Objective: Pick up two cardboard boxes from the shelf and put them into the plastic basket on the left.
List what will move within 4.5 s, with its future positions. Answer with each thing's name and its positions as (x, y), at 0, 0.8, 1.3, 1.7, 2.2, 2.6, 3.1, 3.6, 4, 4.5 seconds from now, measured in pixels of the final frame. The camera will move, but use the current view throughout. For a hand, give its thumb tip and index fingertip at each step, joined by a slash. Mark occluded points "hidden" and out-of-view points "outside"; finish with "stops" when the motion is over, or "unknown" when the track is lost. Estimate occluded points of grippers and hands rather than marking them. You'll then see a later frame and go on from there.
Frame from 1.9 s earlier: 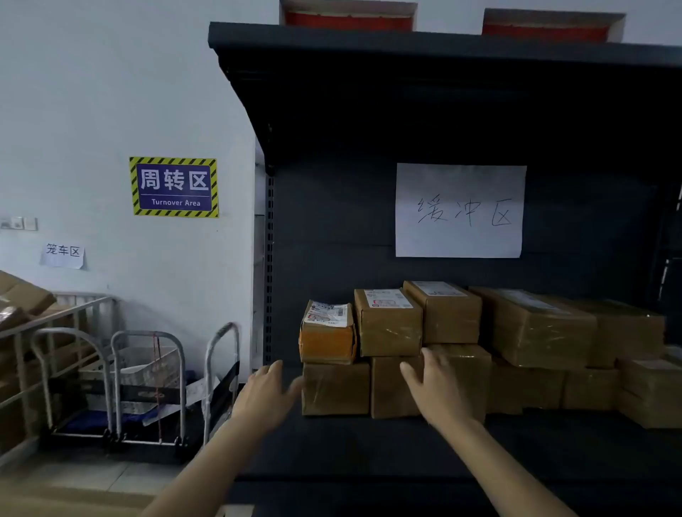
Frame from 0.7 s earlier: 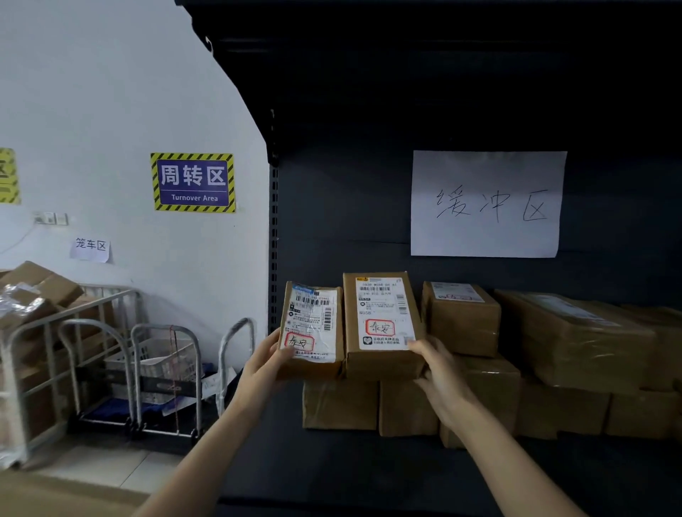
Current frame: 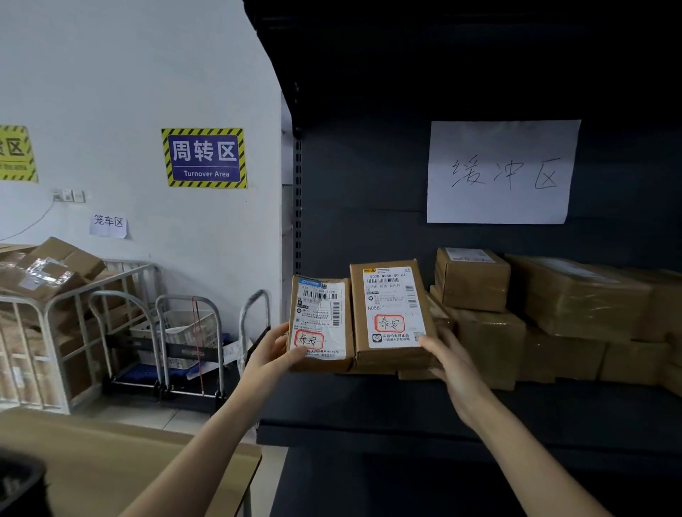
small flat cardboard box with blue-marked label: (321, 323) (325, 369) (275, 397) (133, 497) outside hidden hidden hidden hidden hidden
small cardboard box with white label: (391, 314) (399, 364) (354, 369) (262, 419) outside hidden hidden hidden hidden outside
left hand: (306, 349)/(302, 325) (307, 407)/(301, 368) (252, 436)/(243, 398) outside/(71, 512) unknown
right hand: (414, 334)/(416, 320) (412, 405)/(419, 374) (378, 407)/(378, 370) (291, 463)/(298, 414) outside unknown

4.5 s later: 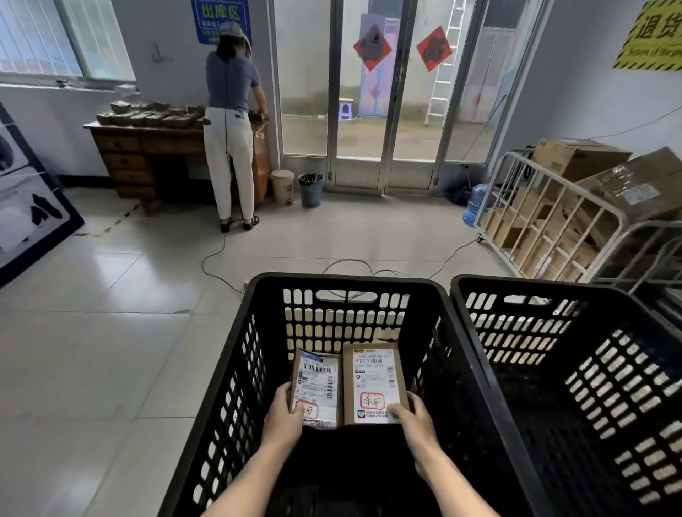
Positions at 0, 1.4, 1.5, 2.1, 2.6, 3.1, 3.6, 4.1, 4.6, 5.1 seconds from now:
small flat cardboard box with blue-marked label: (317, 389) (313, 381) (312, 380) (312, 372) (312, 372) (312, 372) (312, 372) hidden hidden hidden
left hand: (300, 406)/(293, 384) (330, 402)/(326, 367) (327, 401)/(325, 365) (329, 416)/(327, 373) outside/(355, 469) outside unknown
right hand: (389, 408)/(398, 392) (357, 400)/(356, 377) (357, 398)/(357, 376) (374, 419)/(376, 381) outside/(466, 505) unknown

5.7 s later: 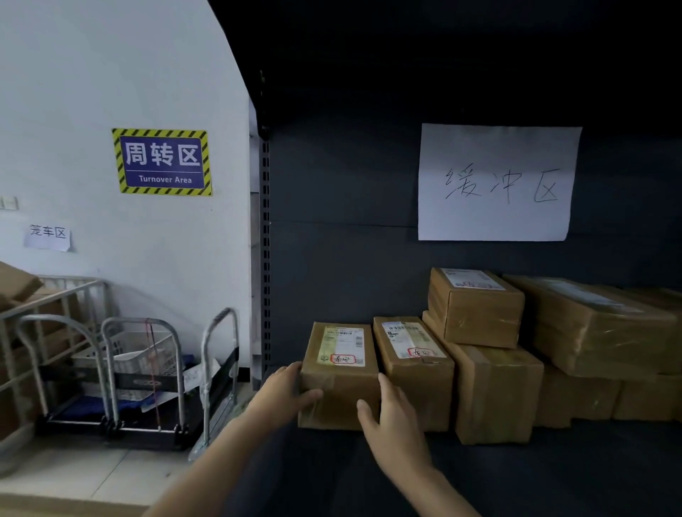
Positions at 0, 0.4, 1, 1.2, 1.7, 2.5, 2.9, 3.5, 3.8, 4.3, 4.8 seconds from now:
wide taped cardboard box with yellow-marked label: (340, 375) (323, 383) (285, 383) stops
narrow taped cardboard box with blue-marked label: (413, 371) (413, 371) (413, 371) (413, 371) (413, 371) (411, 375) (420, 411) (409, 394) (406, 395) (383, 382) (366, 373)
left hand: (321, 390)/(307, 361) (295, 376)/(296, 378) (254, 455)/(242, 422) (260, 456)/(229, 412) (377, 466)/(360, 405) (417, 417)/(391, 378) (393, 396)/(396, 421) (397, 470)/(385, 408) (388, 474)/(372, 408) (278, 487)/(259, 450) (269, 457)/(242, 408)
right hand: (359, 391)/(380, 361) (349, 382)/(356, 375) (311, 443)/(325, 435) (321, 444)/(334, 415) (412, 437)/(418, 392) (425, 400)/(438, 379) (456, 392)/(453, 406) (429, 469)/(436, 408) (426, 471)/(432, 409) (400, 444)/(406, 392) (380, 434)/(385, 388)

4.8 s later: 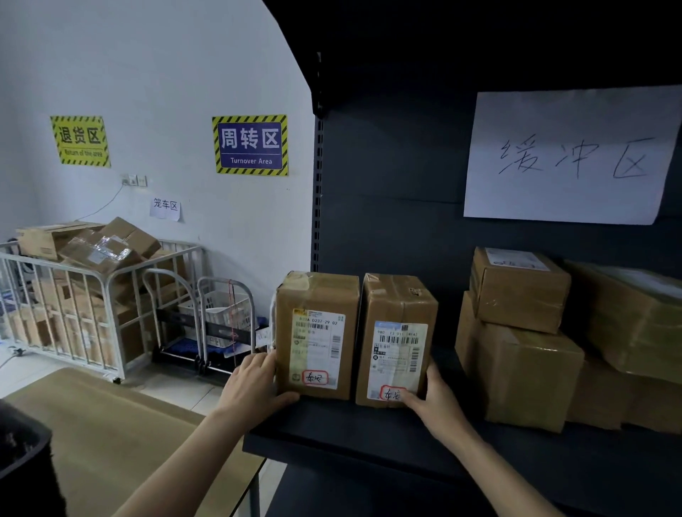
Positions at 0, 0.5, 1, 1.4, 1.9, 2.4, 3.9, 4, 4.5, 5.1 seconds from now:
wide taped cardboard box with yellow-marked label: (317, 335) (306, 331) (287, 340) (211, 383) outside hidden hidden hidden hidden hidden
narrow taped cardboard box with blue-marked label: (395, 340) (384, 328) (372, 336) (318, 360) (148, 413) outside hidden hidden outside outside
left hand: (300, 391)/(283, 350) (291, 388)/(275, 356) (264, 407)/(246, 366) (188, 471)/(162, 423) outside unknown
right hand: (398, 393)/(410, 355) (395, 382)/(405, 335) (386, 392)/(392, 345) (339, 420)/(337, 371) (180, 486)/(184, 408) outside unknown

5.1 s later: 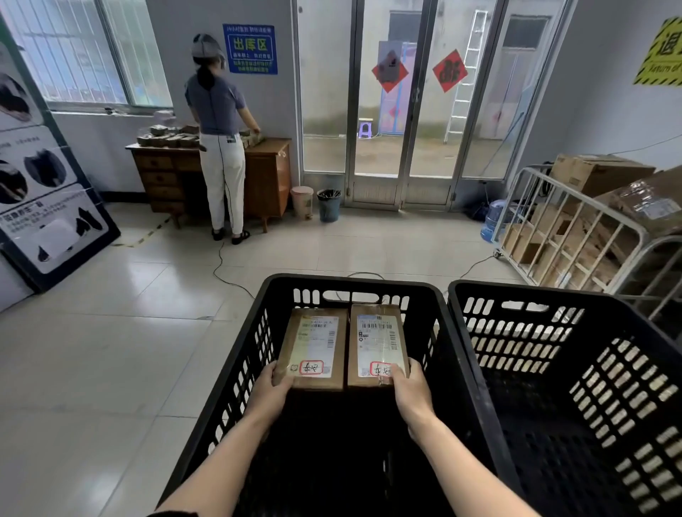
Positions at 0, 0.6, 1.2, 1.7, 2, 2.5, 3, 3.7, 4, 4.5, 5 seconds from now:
narrow taped cardboard box with blue-marked label: (377, 345) (378, 345) (375, 348) (378, 344) (379, 347) (375, 376) (375, 376) (375, 376) hidden hidden hidden
left hand: (292, 375)/(282, 361) (304, 369)/(289, 338) (329, 374)/(313, 338) (333, 369)/(315, 325) (338, 384)/(319, 330) (328, 458)/(309, 378) outside unknown
right hand: (395, 363)/(398, 356) (387, 353)/(399, 332) (363, 370)/(367, 342) (372, 361)/(380, 328) (377, 387)/(387, 351) (389, 466)/(410, 404) outside unknown

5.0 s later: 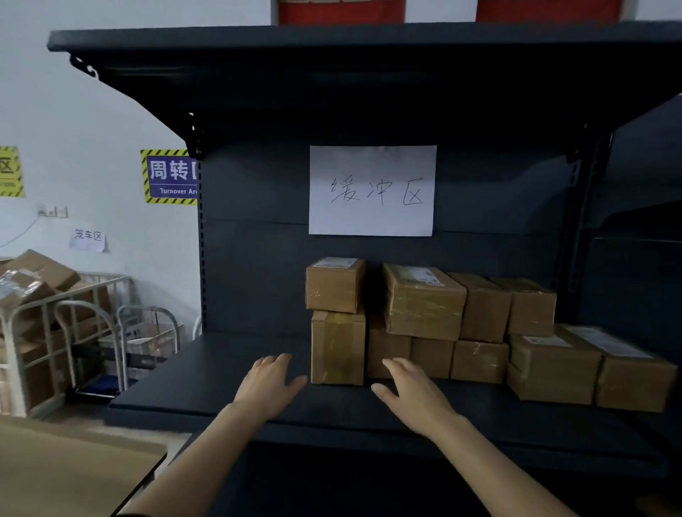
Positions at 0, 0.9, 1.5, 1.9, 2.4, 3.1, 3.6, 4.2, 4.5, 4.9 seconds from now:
small cardboard box with yellow-marked label: (335, 284) (335, 273) (267, 272) (243, 339) stops
large taped cardboard box with scribbled label: (423, 301) (423, 301) (423, 301) (423, 301) (423, 301) (423, 301) (423, 301) (431, 259) (419, 245) (345, 240)
left hand: (305, 371)/(287, 347) (315, 262)/(322, 270) (249, 302)/(253, 282) (226, 380)/(219, 344) (236, 394)/(213, 365) (370, 368)/(352, 341) (406, 303)/(377, 281) (408, 291)/(397, 269) (395, 287)/(383, 258) (318, 291)/(308, 259)
right hand: (372, 379)/(382, 351) (345, 264)/(350, 265) (276, 305)/(288, 276) (259, 377)/(265, 339) (282, 388)/(284, 351) (427, 380)/(429, 347) (457, 307)/(470, 289) (451, 298)/(461, 284) (434, 295)/(445, 272) (362, 290)/(374, 262)

